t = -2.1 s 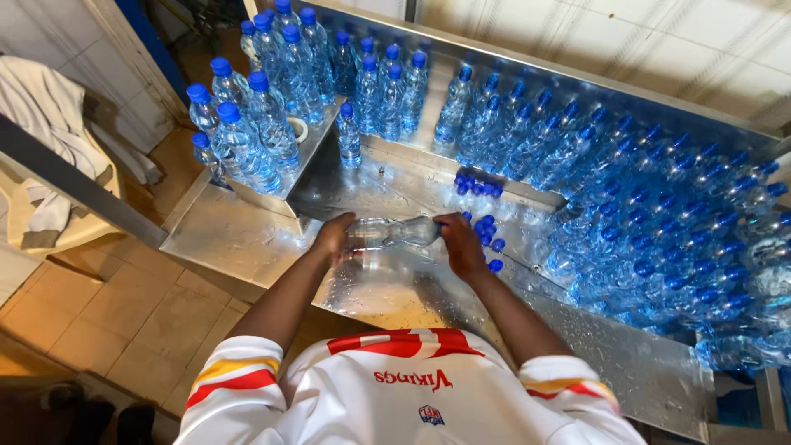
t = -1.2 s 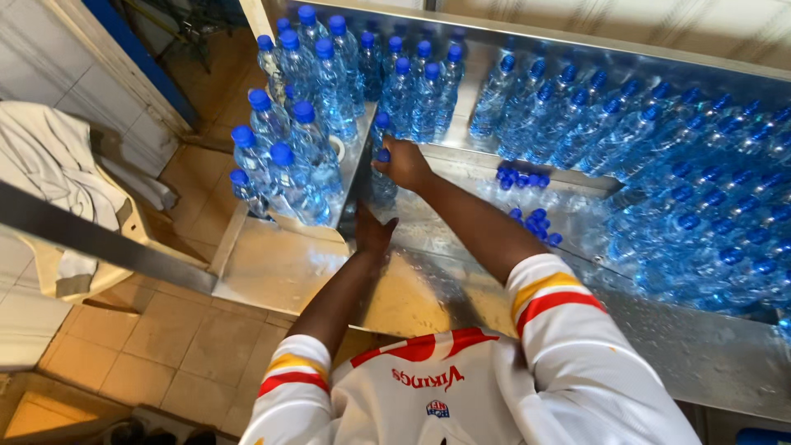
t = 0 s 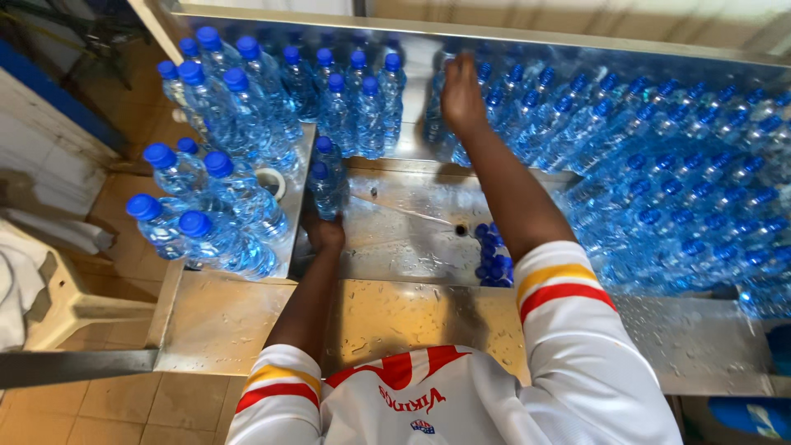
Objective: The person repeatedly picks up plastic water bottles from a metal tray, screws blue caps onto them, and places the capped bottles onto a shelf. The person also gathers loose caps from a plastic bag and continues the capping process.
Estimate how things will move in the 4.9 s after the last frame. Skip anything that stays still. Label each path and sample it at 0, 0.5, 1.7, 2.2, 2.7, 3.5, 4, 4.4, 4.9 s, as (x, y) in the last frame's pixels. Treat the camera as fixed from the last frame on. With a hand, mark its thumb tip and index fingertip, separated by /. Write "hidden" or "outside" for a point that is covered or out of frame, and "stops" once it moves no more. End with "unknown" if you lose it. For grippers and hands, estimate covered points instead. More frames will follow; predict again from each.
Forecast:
clear plastic water bottle: (439, 101) (436, 117) (413, 267) (394, 281) (372, 243) (319, 219) stops
clear plastic water bottle: (472, 113) (472, 113) (472, 113) (472, 113) (472, 113) (472, 113) (471, 123) (463, 163) (412, 270)
left hand: (346, 197)/(300, 194) (367, 246)/(351, 237) (382, 270)/(384, 267) (353, 267)/(354, 268) (372, 276)/(342, 247) (346, 226)/(295, 216) (380, 253)/(343, 244) (366, 256)/(355, 256) (382, 263)/(375, 258)
right hand: (447, 70)/(440, 46) (439, 85)/(437, 78) (474, 238)/(464, 249) (441, 276)/(442, 250) (387, 208)/(396, 212) (468, 231)/(470, 223) (471, 84)/(483, 75) (467, 149)/(466, 141) (458, 244)/(447, 246)

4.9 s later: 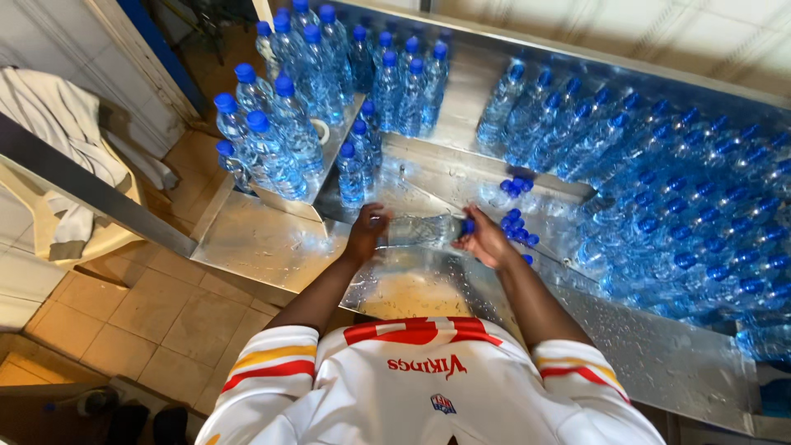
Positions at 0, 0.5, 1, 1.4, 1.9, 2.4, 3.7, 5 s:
clear plastic water bottle: (420, 230) (426, 225) (415, 225) (344, 201) stops
clear plastic water bottle: hidden hidden hidden hidden hidden (521, 136) (438, 242) (420, 229)
left hand: (394, 209)/(390, 210) (396, 205)/(395, 219) (395, 231)/(391, 210) (393, 232)/(393, 222) (392, 223)/(390, 198) (405, 223)/(405, 203) (413, 242)/(411, 219) (389, 211)/(385, 220)
right hand: (465, 211)/(456, 215) (474, 196)/(466, 206) (450, 208)/(445, 227) (321, 182)/(334, 171) (484, 176)/(495, 167) (528, 96)/(533, 101) (472, 229)/(479, 217) (449, 214)/(457, 236)

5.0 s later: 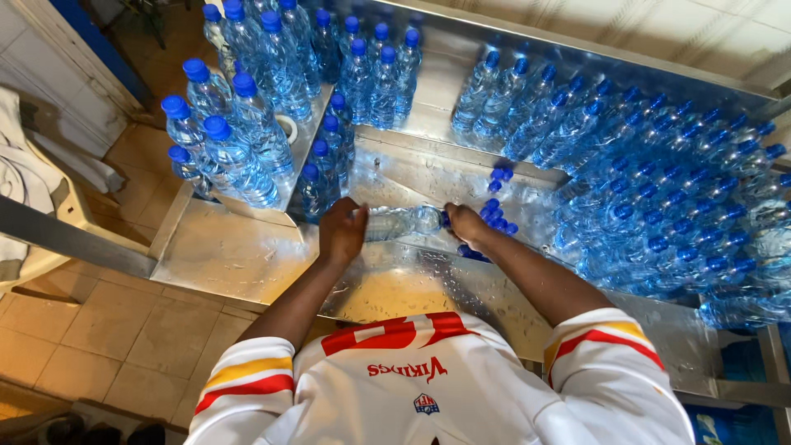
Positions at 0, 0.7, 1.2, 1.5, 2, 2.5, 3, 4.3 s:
clear plastic water bottle: (402, 222) (367, 130) (369, 123) stops
clear plastic water bottle: hidden hidden hidden hidden (535, 121) (506, 169) (432, 214) (410, 206)
left hand: (371, 208)/(366, 218) (373, 227)/(370, 199) (375, 227)/(376, 203) (398, 224)/(399, 202) (404, 223)/(403, 201) (410, 213)/(405, 208) (397, 203)/(404, 215) (396, 241)/(386, 212)
right hand: (433, 207)/(441, 228) (352, 103)/(362, 94) (460, 181)/(466, 176) (506, 163)/(504, 165) (547, 75)/(559, 77) (500, 150)/(512, 146) (478, 184)/(475, 194) (443, 169)/(445, 197)

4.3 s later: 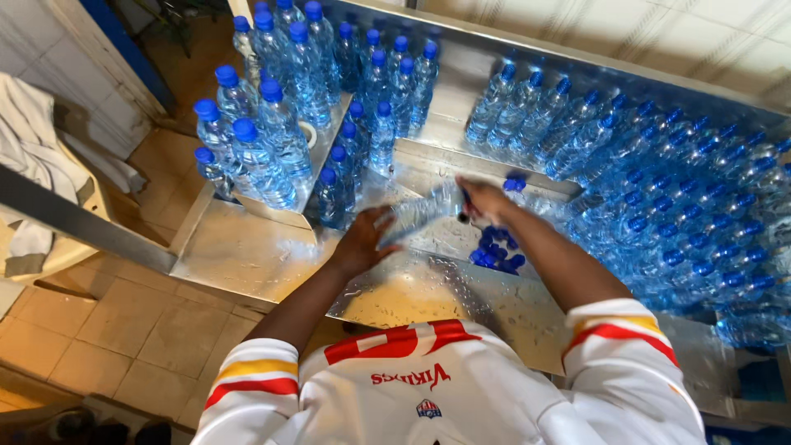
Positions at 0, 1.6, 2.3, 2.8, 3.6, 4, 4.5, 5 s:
clear plastic water bottle: (420, 211) (379, 146) stops
clear plastic water bottle: (489, 105) (488, 101) (445, 184) (428, 223) (427, 226) (367, 176) stops
left hand: (406, 245)/(398, 215) (404, 249)/(384, 216) (381, 207)/(377, 199) (395, 202)/(393, 207) (402, 281)/(422, 273) (397, 230)/(391, 196) (428, 232)/(423, 205) (434, 240)/(426, 217)
right hand: (454, 176)/(456, 204) (497, 45)/(503, 29) (470, 161)/(469, 153) (484, 219)/(470, 213) (453, 192)/(458, 210) (351, 156)/(369, 141) (515, 200)/(520, 197) (602, 102)/(611, 99)

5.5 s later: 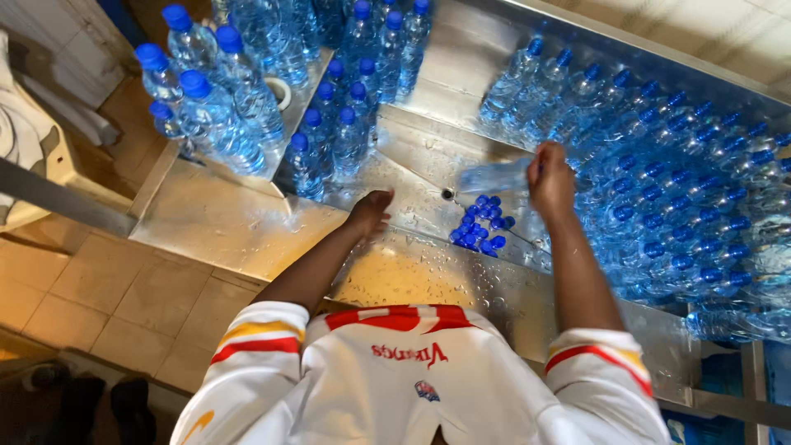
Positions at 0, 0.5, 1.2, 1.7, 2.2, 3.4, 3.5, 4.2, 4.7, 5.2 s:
clear plastic water bottle: (497, 177) (422, 222) (393, 196) (385, 208) (394, 220) (333, 170) stops
clear plastic water bottle: (510, 82) (510, 82) (510, 82) (510, 82) (510, 82) (510, 82) (510, 82) (503, 95) (427, 225) (421, 217)
left hand: (398, 185)/(393, 194) (390, 200)/(389, 200) (342, 187)/(347, 184) (340, 193)/(350, 198) (372, 243)/(379, 219) (391, 211)/(390, 206) (394, 215)/(395, 207) (401, 213)/(400, 200) (418, 201)/(410, 194) (395, 190)/(390, 200)
right hand: (531, 167)/(536, 152) (473, 196)/(459, 196) (450, 193)/(445, 172) (445, 182)/(431, 194) (421, 194)/(428, 216) (485, 163)/(484, 149) (514, 104)/(512, 101) (516, 72)/(516, 63) (476, 207)/(461, 217) (477, 200)/(464, 203)

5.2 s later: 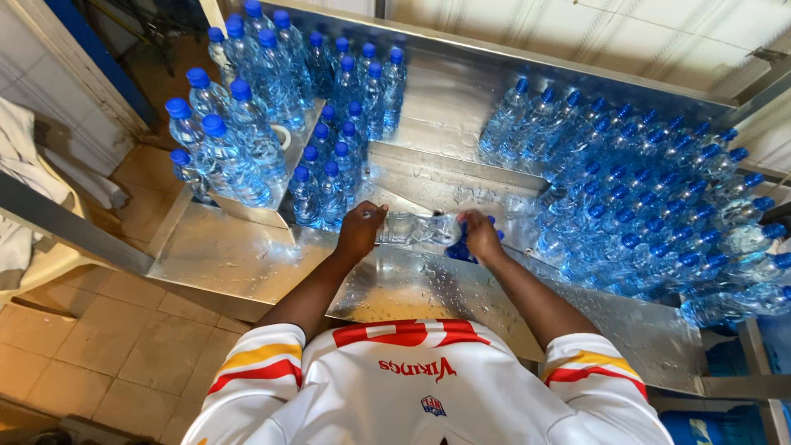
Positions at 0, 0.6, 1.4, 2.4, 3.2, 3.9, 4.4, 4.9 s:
clear plastic water bottle: (418, 230) (416, 216) (415, 97) stops
clear plastic water bottle: (503, 121) (503, 121) (503, 121) (503, 115) (424, 227) (418, 219) (436, 202) (439, 106)
left hand: (392, 205)/(388, 216) (404, 237)/(390, 201) (404, 240)/(388, 207) (399, 238)/(384, 209) (401, 198)/(403, 215) (398, 197)/(391, 210) (417, 214)/(415, 196) (413, 232)/(395, 196)
right hand: (467, 207)/(456, 212) (452, 187)/(453, 206) (398, 99)/(421, 79) (523, 74)/(515, 80) (466, 207)/(463, 205) (465, 201)/(453, 208) (465, 181)/(468, 214) (437, 65)/(442, 73)

